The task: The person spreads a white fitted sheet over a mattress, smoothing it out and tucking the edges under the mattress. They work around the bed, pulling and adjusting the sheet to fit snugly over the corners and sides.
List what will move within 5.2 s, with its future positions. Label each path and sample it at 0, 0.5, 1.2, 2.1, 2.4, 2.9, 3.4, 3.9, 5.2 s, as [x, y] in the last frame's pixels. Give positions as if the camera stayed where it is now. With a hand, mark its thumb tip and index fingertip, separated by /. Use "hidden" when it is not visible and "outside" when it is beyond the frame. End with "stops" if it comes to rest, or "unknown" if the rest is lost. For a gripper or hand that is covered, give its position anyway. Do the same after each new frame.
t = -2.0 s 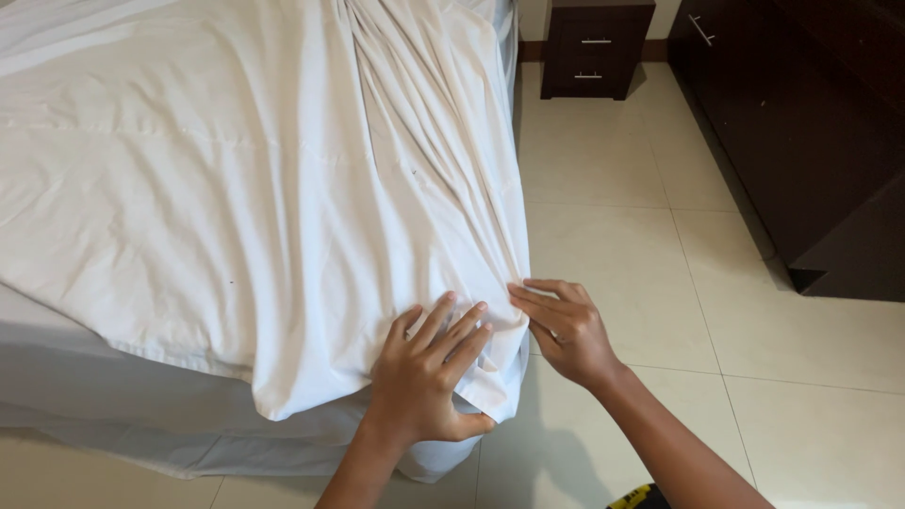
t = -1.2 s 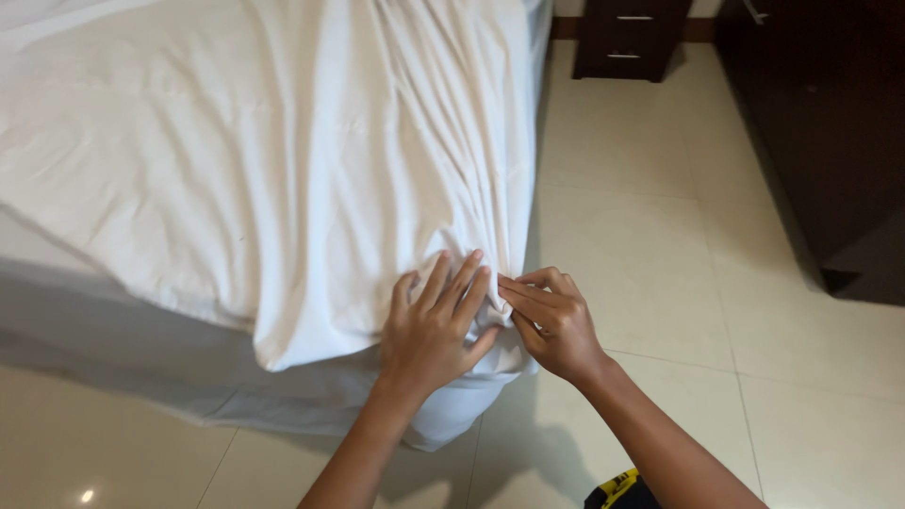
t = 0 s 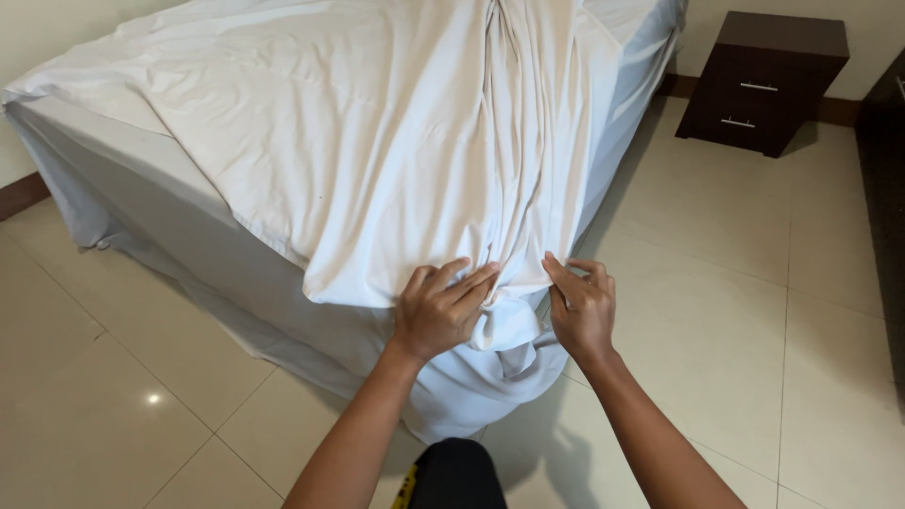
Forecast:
white bed sheet: [396, 120] [403, 111] [401, 115] [407, 113] [415, 116] [431, 108] [432, 105] [422, 105] [418, 106]
left hand: [489, 291]/[494, 275] [479, 291]/[484, 276] [451, 306]/[459, 260] [392, 295]/[404, 252] [378, 286]/[394, 257] [388, 314]/[399, 291] [356, 314]/[363, 273] [386, 322]/[389, 293] [345, 258]/[328, 233]
right hand: [554, 284]/[545, 260] [521, 346]/[516, 317] [457, 314]/[458, 253] [434, 331]/[428, 296] [435, 273]/[432, 237] [423, 262]/[414, 236] [422, 258]/[412, 231] [421, 258]/[406, 225] [418, 255]/[407, 221]

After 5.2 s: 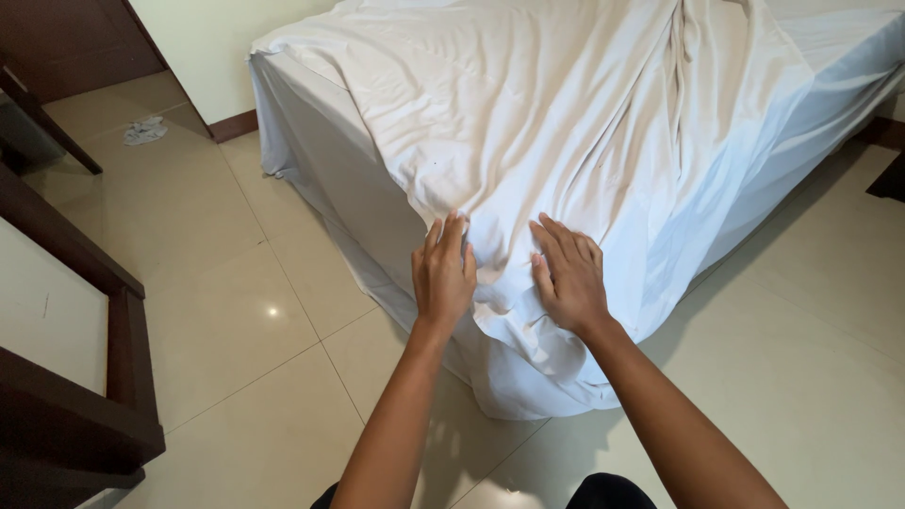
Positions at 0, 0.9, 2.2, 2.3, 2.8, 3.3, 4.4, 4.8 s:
white bed sheet: [573, 120] [571, 113] [552, 116] [550, 115] [515, 119] [482, 110] [486, 116] [492, 115]
left hand: [468, 247]/[460, 221] [458, 285]/[452, 284] [487, 260]/[479, 245] [502, 248]/[484, 220] [500, 262]/[499, 237] [470, 247]/[472, 244] [446, 242]/[435, 212] [416, 257]/[396, 221]
right hand: [537, 258]/[534, 225] [537, 260]/[534, 224] [535, 261]/[535, 219] [536, 262]/[536, 220] [525, 262]/[534, 218] [520, 264]/[527, 219] [462, 225]/[473, 197] [463, 225]/[473, 196]

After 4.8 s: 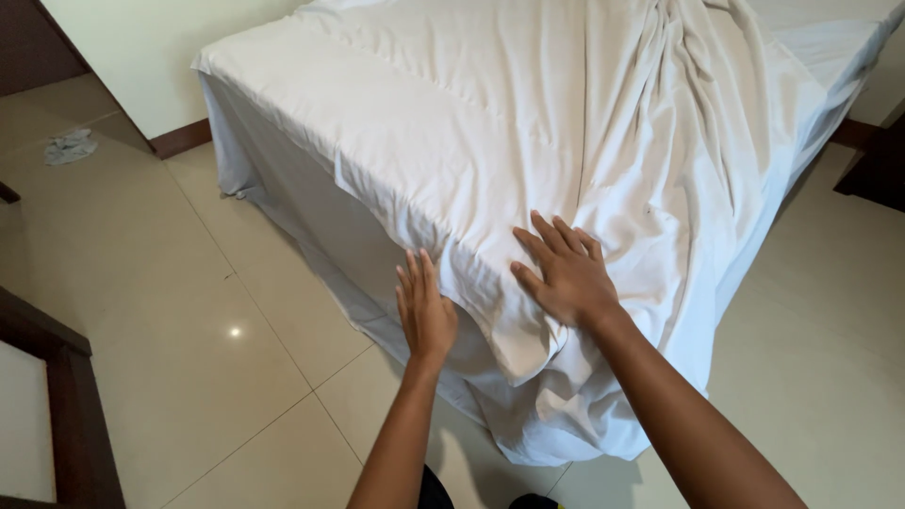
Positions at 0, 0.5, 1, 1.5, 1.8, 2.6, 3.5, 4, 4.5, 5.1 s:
white bed sheet: [537, 134] [538, 133] [535, 134] [533, 128] [538, 134] [519, 147] [506, 137] [502, 132] [528, 141] [537, 145]
left hand: [442, 294]/[419, 254] [425, 277]/[432, 237] [408, 296]/[429, 267] [458, 283]/[462, 244] [458, 291]/[459, 266] [454, 348]/[455, 304] [513, 269]/[522, 255] [532, 281]/[517, 246] [517, 287]/[520, 273] [607, 263]/[590, 233]
right hand: [514, 267]/[519, 230] [515, 267]/[520, 230] [515, 265]/[522, 228] [510, 273]/[521, 228] [516, 273]/[526, 228] [519, 276]/[533, 232] [541, 283]/[560, 239] [583, 287]/[592, 251] [588, 289]/[594, 257] [592, 297]/[599, 256]

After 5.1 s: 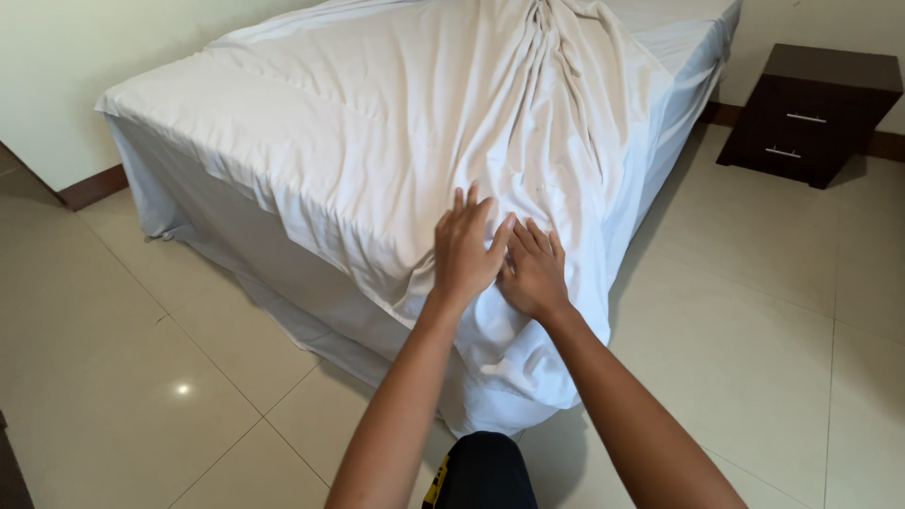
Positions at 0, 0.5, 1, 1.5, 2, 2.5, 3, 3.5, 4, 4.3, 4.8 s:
white bed sheet: [431, 127] [434, 131] [442, 131] [443, 128] [439, 132] [449, 136] [450, 133] [452, 131] [452, 126] [455, 122] [461, 117]
left hand: [505, 223]/[489, 199] [503, 239]/[499, 211] [503, 238]/[500, 211] [511, 244]/[502, 212] [510, 241]/[508, 219] [511, 234]/[510, 220] [519, 266]/[516, 259] [518, 272]/[517, 257] [502, 224]/[493, 198] [507, 227]/[498, 201] [507, 212]/[491, 185]
right hand: [503, 259]/[506, 223] [591, 260]/[580, 219] [580, 250]/[580, 216] [603, 243]/[600, 232] [612, 271]/[613, 253] [548, 263]/[545, 248] [571, 282]/[563, 274] [535, 280]/[529, 252] [546, 278]/[540, 252] [542, 240]/[545, 239] [516, 207]/[526, 181]

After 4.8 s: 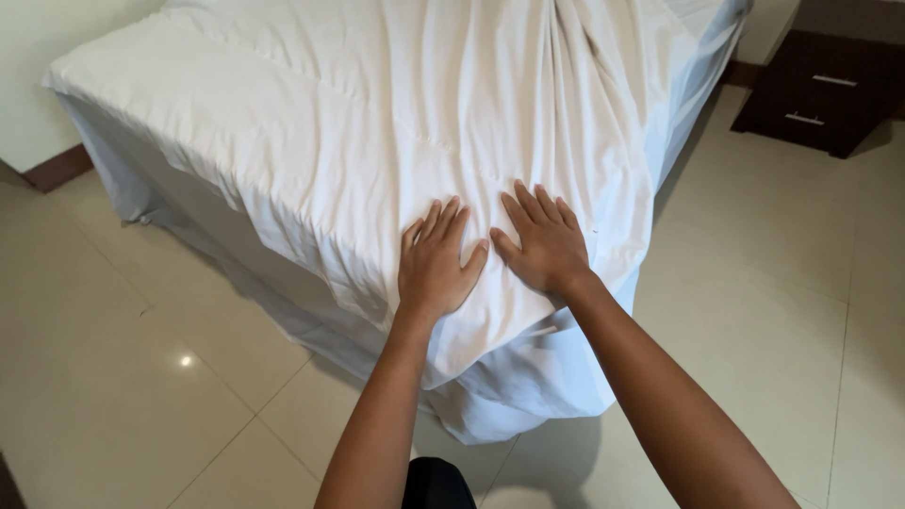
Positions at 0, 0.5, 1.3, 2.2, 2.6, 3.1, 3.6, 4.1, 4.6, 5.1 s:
white bed sheet: [424, 120] [427, 97] [359, 51] stops
left hand: [482, 243]/[464, 206] [484, 240]/[465, 207] [446, 212]/[426, 157] unknown
right hand: [493, 233]/[507, 195] [497, 234]/[508, 193] [585, 165]/[574, 89] unknown

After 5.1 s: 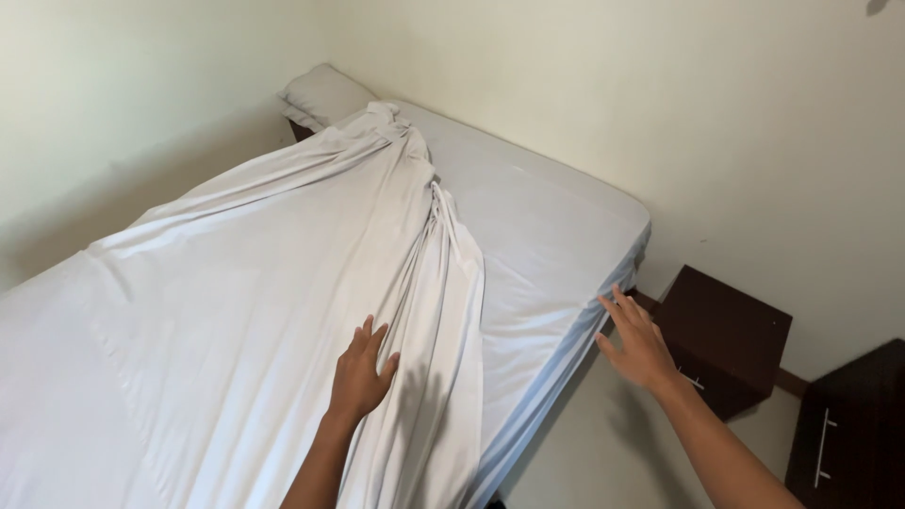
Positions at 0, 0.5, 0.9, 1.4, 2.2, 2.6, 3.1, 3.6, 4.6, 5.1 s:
white bed sheet: [262, 311] [262, 311] [262, 311] [262, 311] [262, 311] [262, 311] [262, 311] [330, 227] [337, 221] [341, 230]
left hand: [395, 354]/[383, 324] [422, 269]/[410, 247] [436, 240]/[422, 222] [446, 218]/[429, 206] [415, 211]/[398, 206] [408, 214]/[393, 213] [405, 219]/[389, 213] [395, 211]/[389, 205] [404, 194]/[391, 189] [439, 208]/[408, 205]
right hand: [598, 335]/[601, 297] [590, 251]/[589, 223] [580, 206]/[575, 182] [557, 162]/[547, 143] [485, 156]/[473, 143] [456, 166]/[443, 157] [419, 196]/[406, 187] [410, 205]/[396, 195] [409, 198]/[397, 188] [435, 197]/[419, 187]

